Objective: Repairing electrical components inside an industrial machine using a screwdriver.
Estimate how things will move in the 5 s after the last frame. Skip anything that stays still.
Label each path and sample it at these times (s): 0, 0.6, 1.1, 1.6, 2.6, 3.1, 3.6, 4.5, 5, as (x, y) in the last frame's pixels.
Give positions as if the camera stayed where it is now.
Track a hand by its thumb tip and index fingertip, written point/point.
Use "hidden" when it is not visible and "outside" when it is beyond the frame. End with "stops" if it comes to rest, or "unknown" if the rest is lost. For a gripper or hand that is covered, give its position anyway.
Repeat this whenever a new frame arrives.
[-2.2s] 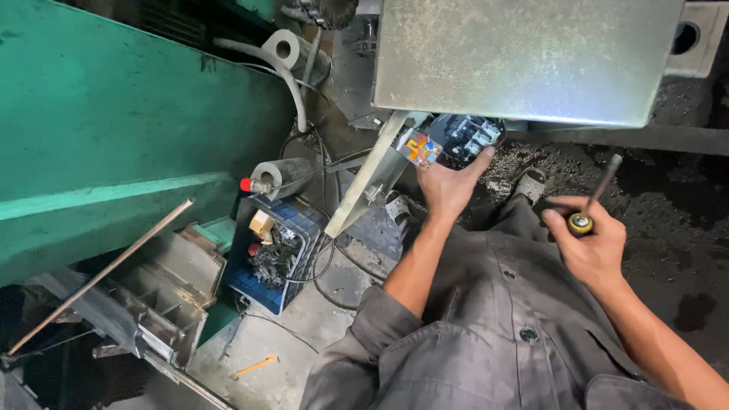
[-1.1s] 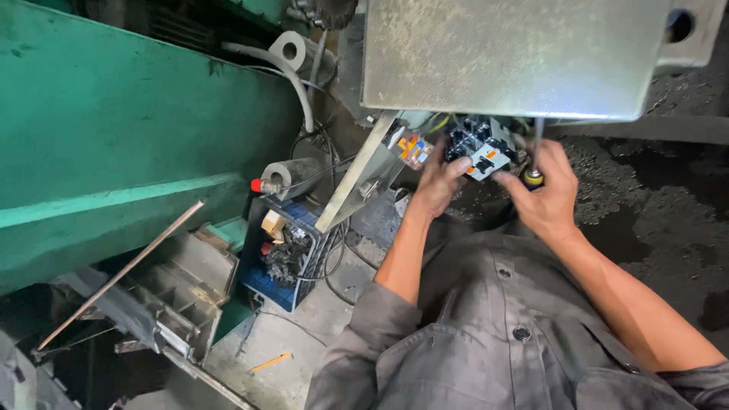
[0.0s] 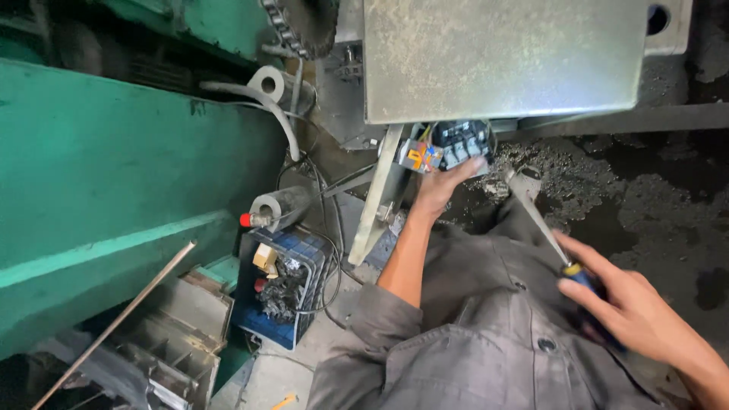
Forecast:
blue and yellow screwdriver: (567, 264) (545, 217) (517, 218) (490, 185) (490, 174) (488, 172) (484, 173) (491, 169) (495, 177)
black and grey electrical contactor: (464, 146) (468, 149) (473, 150) (472, 144) (472, 144) (473, 148) (465, 144) (474, 161) (469, 179)
left hand: (476, 164)/(477, 152) (452, 131)/(457, 122) (450, 137)/(457, 126) (453, 123)/(447, 112) (452, 125)/(448, 114) (452, 131)/(449, 120) (449, 137)/(438, 125) (449, 167)/(453, 147) (448, 178)/(453, 173)
right hand: (556, 282)/(556, 231) (558, 271)/(569, 217) (518, 266)/(528, 228) (484, 231)/(493, 194) (484, 222)/(498, 184) (494, 231)/(493, 174) (511, 223)/(516, 196) (496, 239)/(495, 194) (491, 248)/(488, 206)

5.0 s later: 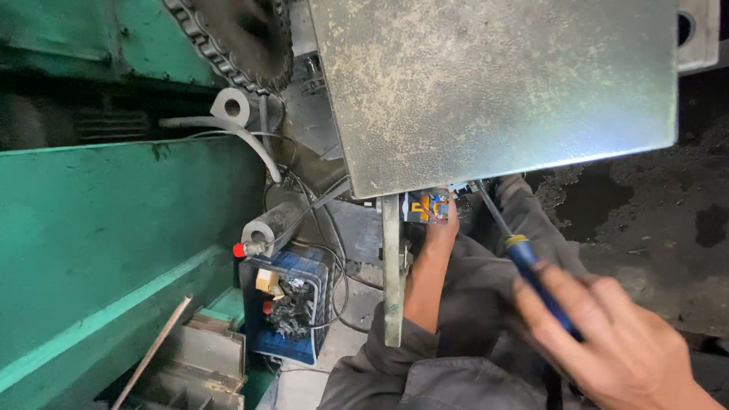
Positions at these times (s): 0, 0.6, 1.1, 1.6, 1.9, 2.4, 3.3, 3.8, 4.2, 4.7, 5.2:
blue and yellow screwdriver: (515, 243) (509, 229) (521, 250) (486, 248) (475, 246) (467, 261) (523, 202) (500, 209) hidden hidden hidden
black and grey electrical contactor: (467, 188) hidden hidden hidden hidden hidden hidden (454, 200) (457, 203) (449, 208) (451, 197)
left hand: (444, 190)/(448, 183) (453, 190)/(450, 176) (432, 205)/(428, 190) (402, 217)/(397, 202) (385, 223)/(380, 208) (384, 240)/(379, 225) (385, 236)/(384, 220) (427, 211)/(428, 195) (426, 210)/(429, 197) (421, 212)/(424, 206) (422, 205)/(429, 200)
right hand: (526, 330)/(515, 284) (538, 315)/(510, 280) (563, 336)/(531, 305) (527, 326)/(496, 325) (501, 337)/(497, 336) (483, 376)/(460, 352) (495, 176)/(501, 181) (471, 187)/(474, 189) (463, 183)/(468, 188) (470, 257)/(455, 256) (468, 255)/(469, 255)

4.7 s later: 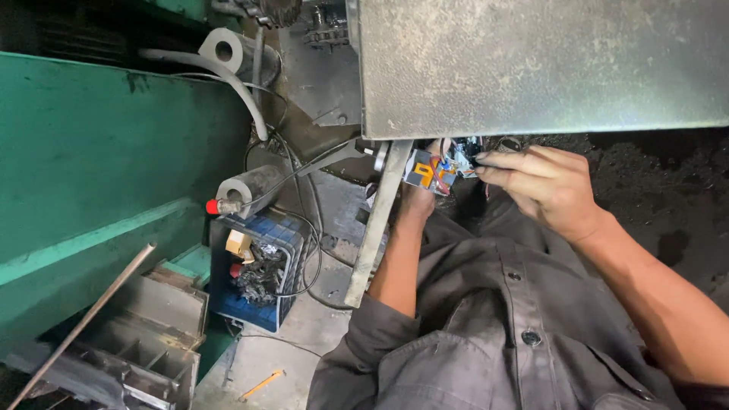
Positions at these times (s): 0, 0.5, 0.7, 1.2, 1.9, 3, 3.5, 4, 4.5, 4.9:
blue and yellow screwdriver: hidden hidden hidden hidden (589, 154) (596, 163) (588, 159) (582, 165) (588, 162) (587, 174)
black and grey electrical contactor: (464, 156) (470, 142) (470, 142) (473, 143) (477, 141) (471, 139) (474, 139) (472, 152) (477, 147) (474, 140)
left hand: (434, 156)/(437, 152) (438, 146)/(445, 143) (440, 147)/(448, 143) (442, 149)/(450, 145) (445, 161)/(445, 145) (435, 165)/(437, 151) (398, 190)/(399, 175) (442, 158)/(439, 143) (454, 149)/(452, 136) (446, 141)/(454, 129)
right hand: (498, 182)/(485, 175) (499, 174)/(505, 170) (504, 151)/(500, 146) (495, 145)/(467, 121) (493, 139)/(465, 119) (488, 138)/(475, 119) (480, 144)/(468, 120) (459, 135)/(463, 129) (474, 122)/(483, 128) (474, 140)/(473, 130)

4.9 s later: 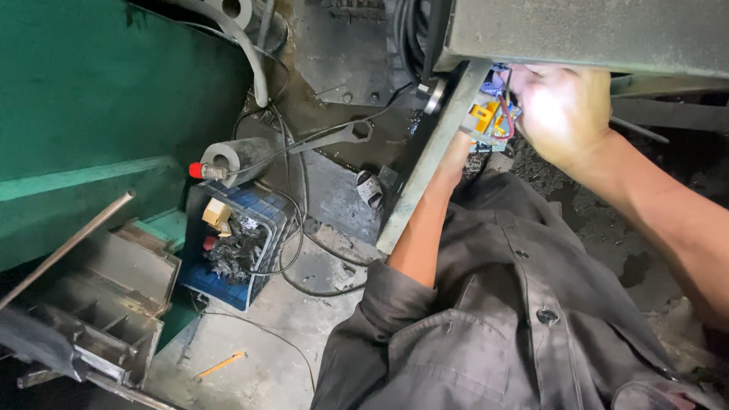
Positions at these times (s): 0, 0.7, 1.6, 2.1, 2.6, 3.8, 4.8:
blue and yellow screwdriver: (632, 126) (643, 140) (601, 221) (569, 188) (601, 192) (567, 166) (569, 153)
black and grey electrical contactor: (497, 120) (493, 121) (494, 118) (505, 109) stops
left hand: (470, 116)/(477, 109) (467, 114)/(475, 103) (483, 107)/(486, 102) (488, 95)/(485, 94) (490, 83)/(488, 101) (492, 82)/(485, 109) (485, 97)/(488, 104)
right hand: (520, 89)/(521, 79) (528, 99)/(513, 86) (633, 314)/(665, 319) (555, 259)/(613, 233) (593, 257)/(645, 236) (573, 232)/(566, 209) (557, 234)/(547, 195)

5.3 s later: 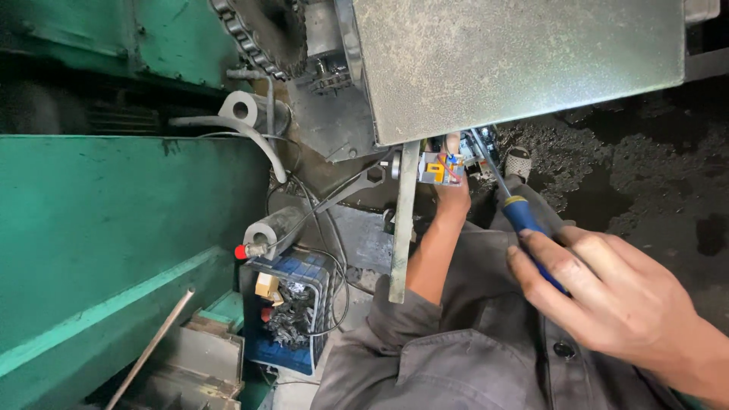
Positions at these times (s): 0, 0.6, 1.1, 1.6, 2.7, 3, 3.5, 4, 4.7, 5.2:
blue and yellow screwdriver: (513, 203) (662, 275) (510, 134) (500, 138) (577, 131) (584, 138) (580, 133) (584, 133) (591, 137) (583, 132)
black and grey electrical contactor: (477, 148) (479, 161) (479, 162) (477, 167) (476, 153) (477, 152) (484, 151) (485, 150) (473, 150) (476, 153)
left hand: (458, 165)/(455, 150) (455, 148)/(464, 145) (452, 153)/(461, 152) (451, 163)/(456, 153) (442, 163)/(448, 152) (447, 154)/(452, 141) (455, 160)/(460, 148) (459, 161)/(463, 148) (450, 139)/(453, 137) (453, 144)/(454, 134)
right hand: (545, 272)/(522, 247) (637, 284)/(659, 263) (482, 121)/(498, 114) (478, 133)/(475, 128) (483, 123)/(483, 121) (482, 122)/(485, 120) (475, 135)/(477, 125) (471, 130)/(478, 125) (473, 127)/(467, 115) (474, 135)/(462, 121)

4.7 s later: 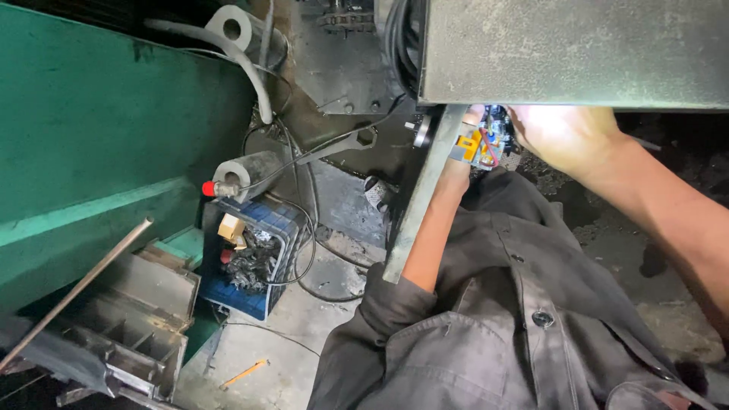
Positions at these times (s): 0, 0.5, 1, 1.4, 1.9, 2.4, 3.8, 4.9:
blue and yellow screwdriver: (641, 142) (633, 135) (640, 143) (646, 148) (599, 179) (575, 195) (572, 175) (556, 185)
left hand: (473, 113)/(475, 112) (472, 120)/(475, 109) (470, 119)/(472, 108) (478, 115)/(483, 115) (480, 111)/(483, 104) (474, 111)/(471, 106) (476, 100)/(486, 95) (471, 100)/(480, 93)
right hand: (511, 105)/(509, 89) (509, 114)/(500, 95) (517, 114)/(495, 92) (516, 109)/(515, 103) (593, 172)/(572, 147) (618, 302)/(628, 302) (580, 254)/(589, 231) (570, 264)/(534, 261)

